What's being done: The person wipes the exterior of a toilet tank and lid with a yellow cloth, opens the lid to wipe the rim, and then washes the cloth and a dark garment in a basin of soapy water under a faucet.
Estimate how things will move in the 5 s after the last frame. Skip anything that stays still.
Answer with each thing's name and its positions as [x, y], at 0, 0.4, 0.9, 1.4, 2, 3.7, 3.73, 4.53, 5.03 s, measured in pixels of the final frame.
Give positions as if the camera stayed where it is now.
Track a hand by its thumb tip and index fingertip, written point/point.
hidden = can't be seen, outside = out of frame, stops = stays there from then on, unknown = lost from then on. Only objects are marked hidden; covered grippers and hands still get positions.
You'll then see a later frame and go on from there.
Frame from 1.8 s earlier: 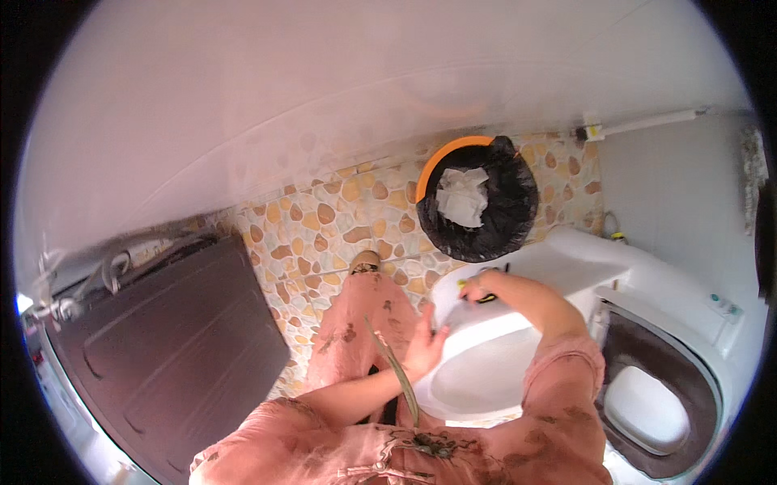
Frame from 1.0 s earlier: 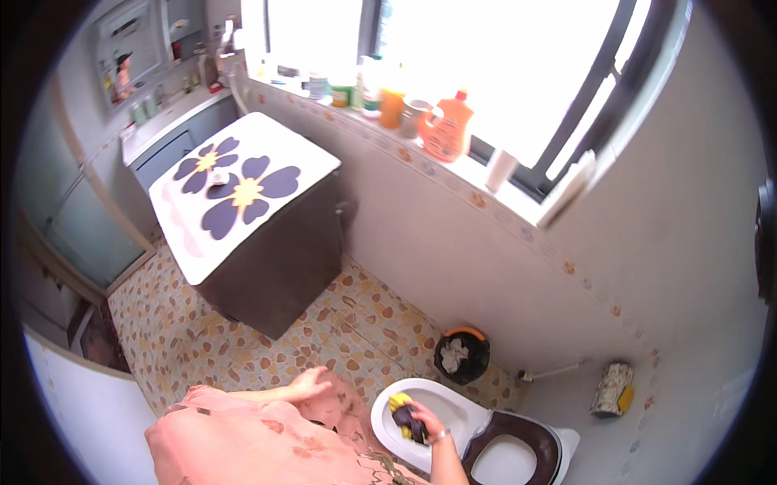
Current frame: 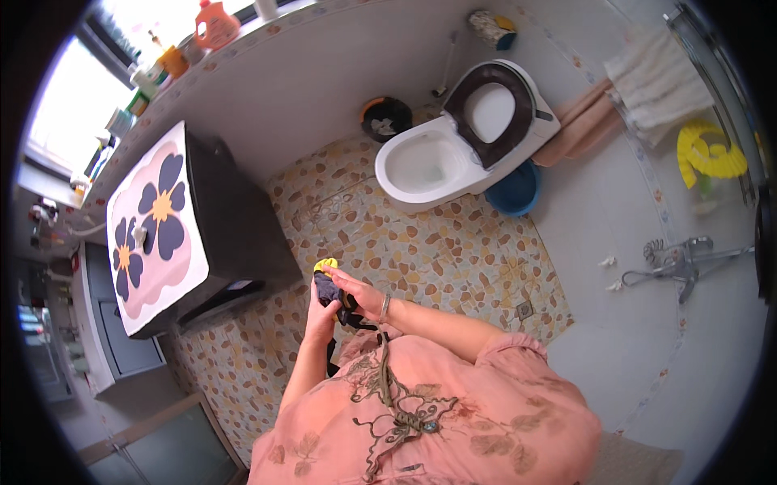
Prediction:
yellow and dark grey cloth: [331, 289] [365, 267] [422, 248] [460, 285] [443, 293] [536, 306] [541, 307] [554, 306] [554, 306]
blue plastic basin: [512, 188] [512, 188] [512, 188] [512, 188] [517, 191] [562, 303] stops
left hand: [341, 300]/[325, 269] [372, 254]/[387, 247] [455, 224]/[462, 224] [490, 245]/[490, 246] [473, 254]/[472, 255] [572, 301]/[562, 292] [573, 302]/[564, 293] [559, 231]/[547, 235] [564, 400]/[574, 403]
right hand: [338, 273]/[324, 265] [457, 263]/[446, 258] [543, 281]/[542, 280] [535, 199]/[542, 195] [526, 196]/[533, 196] [557, 361]/[553, 361] [557, 365]/[554, 366] [454, 393]/[447, 388] outside

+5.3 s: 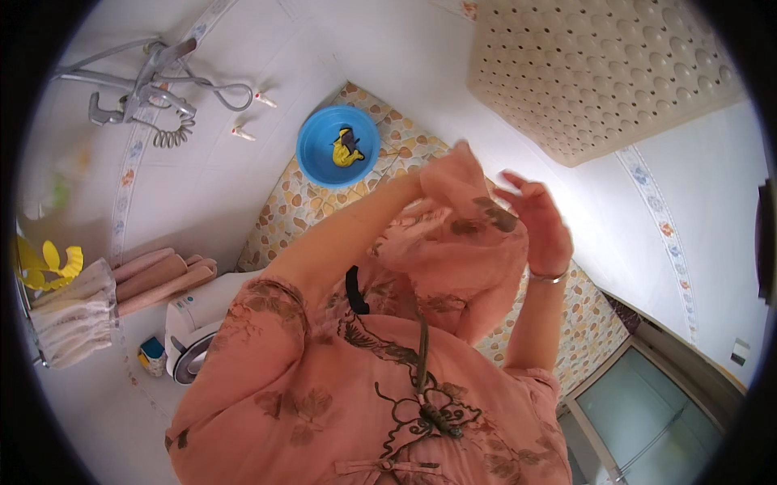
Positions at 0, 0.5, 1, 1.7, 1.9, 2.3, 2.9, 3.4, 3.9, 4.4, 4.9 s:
left hand: [468, 201]/[476, 188] [395, 211]/[404, 177] [338, 341]/[335, 339] [460, 170]/[459, 173] [436, 202]/[429, 205] [458, 201]/[471, 204] [448, 214]/[462, 220] [440, 237]/[444, 240] [448, 263]/[454, 263] [434, 248]/[433, 244] [417, 255]/[416, 255]
right hand: [546, 215]/[518, 195] [511, 182]/[508, 179] [526, 161]/[523, 164] [458, 249]/[458, 244] [457, 252]/[452, 252] [448, 243]/[448, 237] [446, 252]/[464, 228] [470, 256]/[457, 251] [473, 267]/[466, 266] [435, 244]/[433, 246] [425, 240]/[417, 245]

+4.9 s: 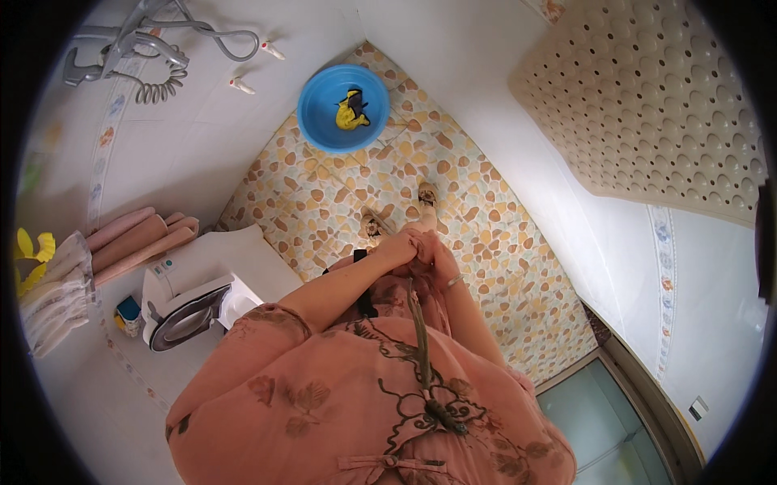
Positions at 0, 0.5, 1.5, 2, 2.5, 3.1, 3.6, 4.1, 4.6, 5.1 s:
yellow and dark grey cloth: [352, 110] [352, 110] [352, 110] [352, 110] [352, 110] [352, 110] [352, 110] [352, 110] [359, 109] [309, 72]
left hand: [417, 245]/[415, 243] [412, 244]/[411, 235] [429, 233]/[428, 230] [397, 215]/[400, 215] [365, 282]/[364, 284] [369, 224]/[368, 215] [349, 151]/[339, 159] [333, 145]/[328, 148] [327, 128]/[323, 129] [298, 72]/[303, 74]
right hand: [430, 235]/[420, 236] [424, 247]/[417, 237] [413, 258]/[418, 246] [456, 240]/[457, 246] [441, 194]/[442, 184] [403, 150]/[405, 151] [272, 43]/[269, 34] [289, 32]/[282, 24] [362, 101]/[358, 96] [314, 51]/[312, 57]

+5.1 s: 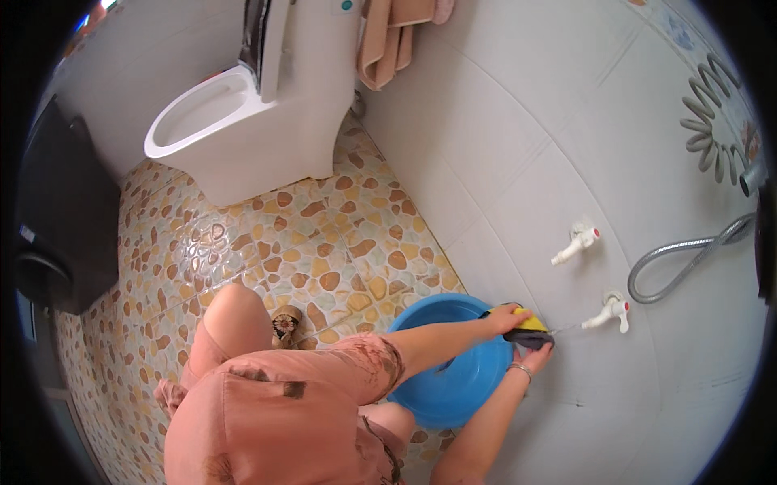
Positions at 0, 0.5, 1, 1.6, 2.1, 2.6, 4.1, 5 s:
yellow and dark grey cloth: [524, 327] [543, 327] [539, 324] [546, 324] [538, 344] [541, 333] [541, 344] [519, 343]
left hand: [535, 316]/[525, 317] [543, 329]/[545, 313] [542, 331]/[552, 314] [554, 312]/[547, 316] [545, 325]/[543, 315] [548, 329]/[543, 321] [542, 344]/[549, 336] [547, 328]/[537, 317]
right hand: [554, 342]/[544, 335] [554, 325]/[545, 311] [539, 334]/[538, 318] [538, 320]/[532, 310] [547, 339]/[551, 331] [523, 329]/[533, 317] [544, 329]/[540, 318] [530, 331]/[534, 333]

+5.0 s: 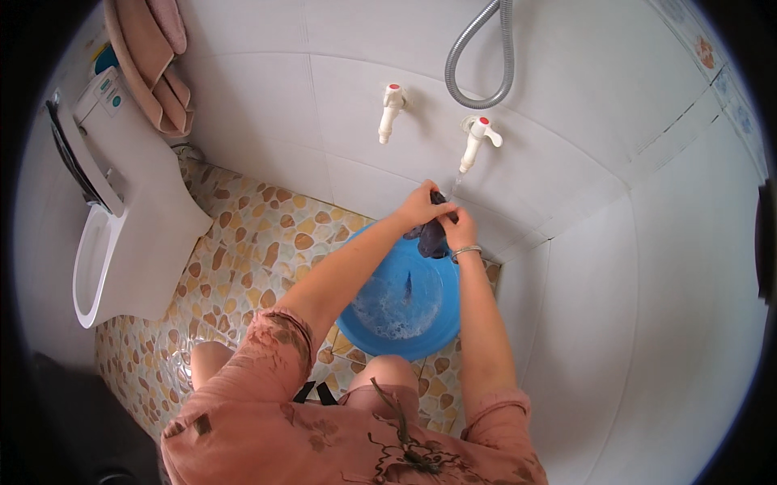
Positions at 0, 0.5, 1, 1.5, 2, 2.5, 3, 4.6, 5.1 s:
yellow and dark grey cloth: [435, 228] [449, 228] [452, 210] [453, 200] [456, 208] [438, 212] [446, 217] [458, 214] [440, 208]
left hand: [450, 195]/[436, 193] [443, 214]/[438, 210] [452, 197]/[448, 194] [460, 204]/[455, 184] [459, 195]/[457, 194] [429, 175]/[432, 185] [443, 213]/[440, 208] [468, 215]/[454, 203] [452, 204]/[448, 195]
right hand: [438, 210]/[446, 209] [466, 216]/[464, 216] [461, 195]/[441, 190] [466, 202]/[448, 191] [452, 195]/[438, 187] [451, 204]/[437, 199] [448, 200]/[456, 188] [467, 207]/[452, 200] [447, 197]/[437, 191]

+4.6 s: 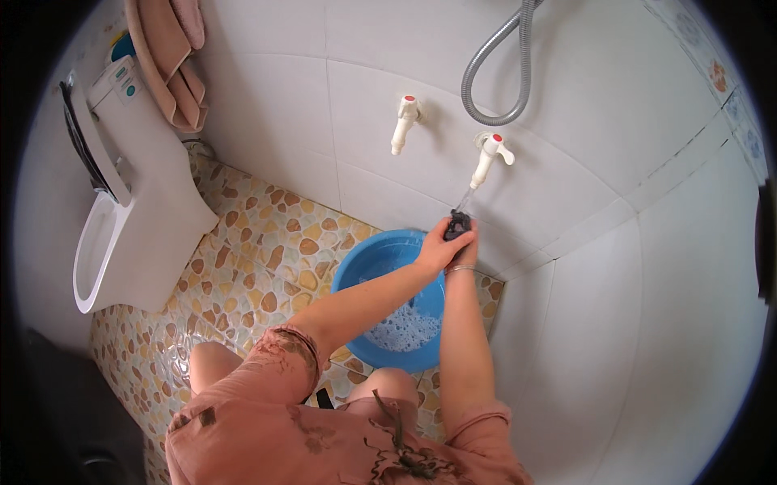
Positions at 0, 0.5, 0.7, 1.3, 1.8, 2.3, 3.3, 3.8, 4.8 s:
yellow and dark grey cloth: [458, 227] [440, 220] [443, 219] [445, 225] [420, 250] [422, 234] [433, 241] [431, 220] [439, 237]
left hand: [467, 228]/[454, 215] [451, 217]/[448, 207] [446, 199]/[442, 210] [432, 213]/[433, 213] [431, 218]/[434, 214] [418, 196]/[418, 202] [396, 234]/[399, 232] [439, 218]/[427, 218] [450, 229]/[452, 221]
right hand: [467, 220]/[451, 212] [447, 209]/[437, 203] [452, 211]/[437, 208] [453, 210]/[456, 208] [433, 241]/[439, 227] [450, 224]/[444, 226] [468, 216]/[456, 211] [462, 247]/[442, 243] [453, 214]/[441, 207]

